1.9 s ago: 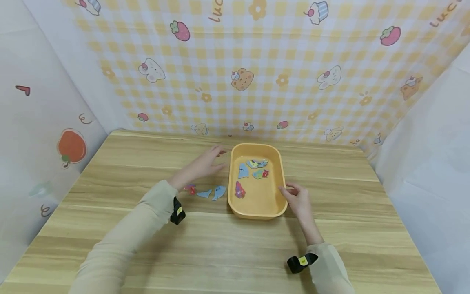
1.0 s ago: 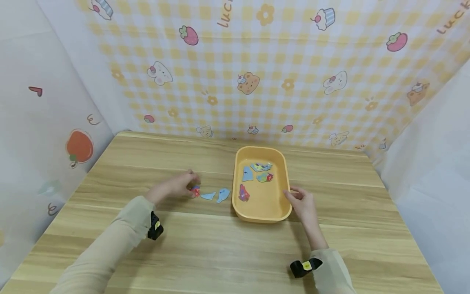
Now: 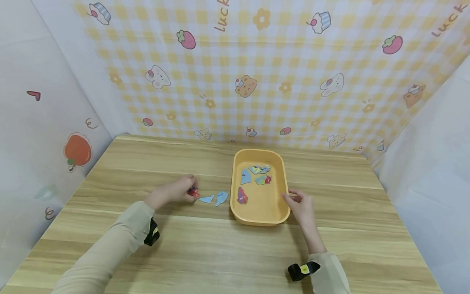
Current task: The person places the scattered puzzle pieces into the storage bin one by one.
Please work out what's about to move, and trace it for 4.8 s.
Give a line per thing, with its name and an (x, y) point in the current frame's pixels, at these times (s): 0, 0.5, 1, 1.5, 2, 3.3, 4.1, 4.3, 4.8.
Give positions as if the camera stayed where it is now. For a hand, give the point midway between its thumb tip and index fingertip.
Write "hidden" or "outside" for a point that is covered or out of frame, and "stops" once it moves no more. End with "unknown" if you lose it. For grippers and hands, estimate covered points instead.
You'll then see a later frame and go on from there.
red and purple puzzle piece: (194, 193) (199, 188) (216, 179) (235, 177) (250, 184) (252, 191) stops
left hand: (192, 196) (197, 190) (216, 182) (235, 180) (250, 189) (254, 182) (218, 174) (210, 182) (205, 197)

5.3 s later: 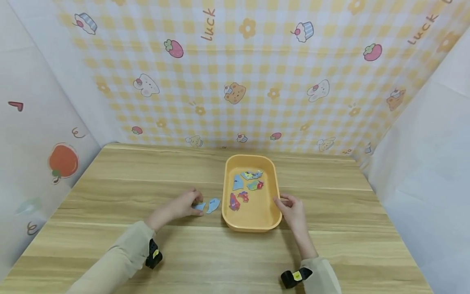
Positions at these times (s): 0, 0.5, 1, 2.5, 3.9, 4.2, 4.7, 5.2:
light blue triangular puzzle piece: (200, 207) (200, 206) (202, 207) (211, 188) (252, 182) (259, 186) (263, 193) (264, 197)
left hand: (199, 210) (199, 209) (199, 210) (209, 189) (251, 185) (257, 188) (261, 196) (261, 197)

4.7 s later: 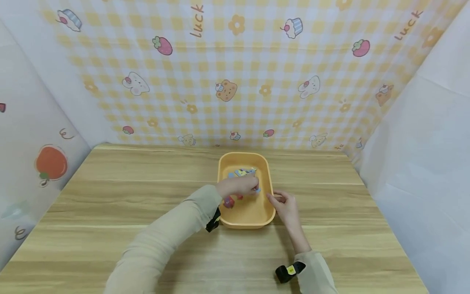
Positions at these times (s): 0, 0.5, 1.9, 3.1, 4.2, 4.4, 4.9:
left hand: (255, 193) (255, 194) (219, 174) (207, 206) (204, 208) stops

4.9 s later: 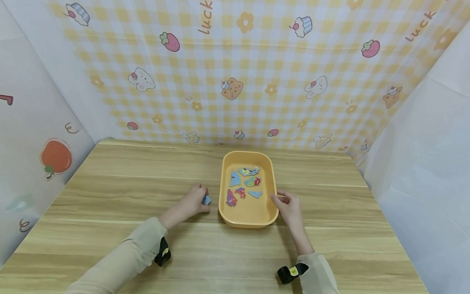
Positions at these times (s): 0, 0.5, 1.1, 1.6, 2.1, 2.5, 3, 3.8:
light blue curved puzzle piece: (206, 200) (204, 191) (213, 180) (230, 177) (243, 182) (248, 189) (253, 203) (254, 210)
left hand: (205, 204) (202, 193) (213, 183) (229, 181) (242, 187) (247, 195) (251, 208) (252, 212)

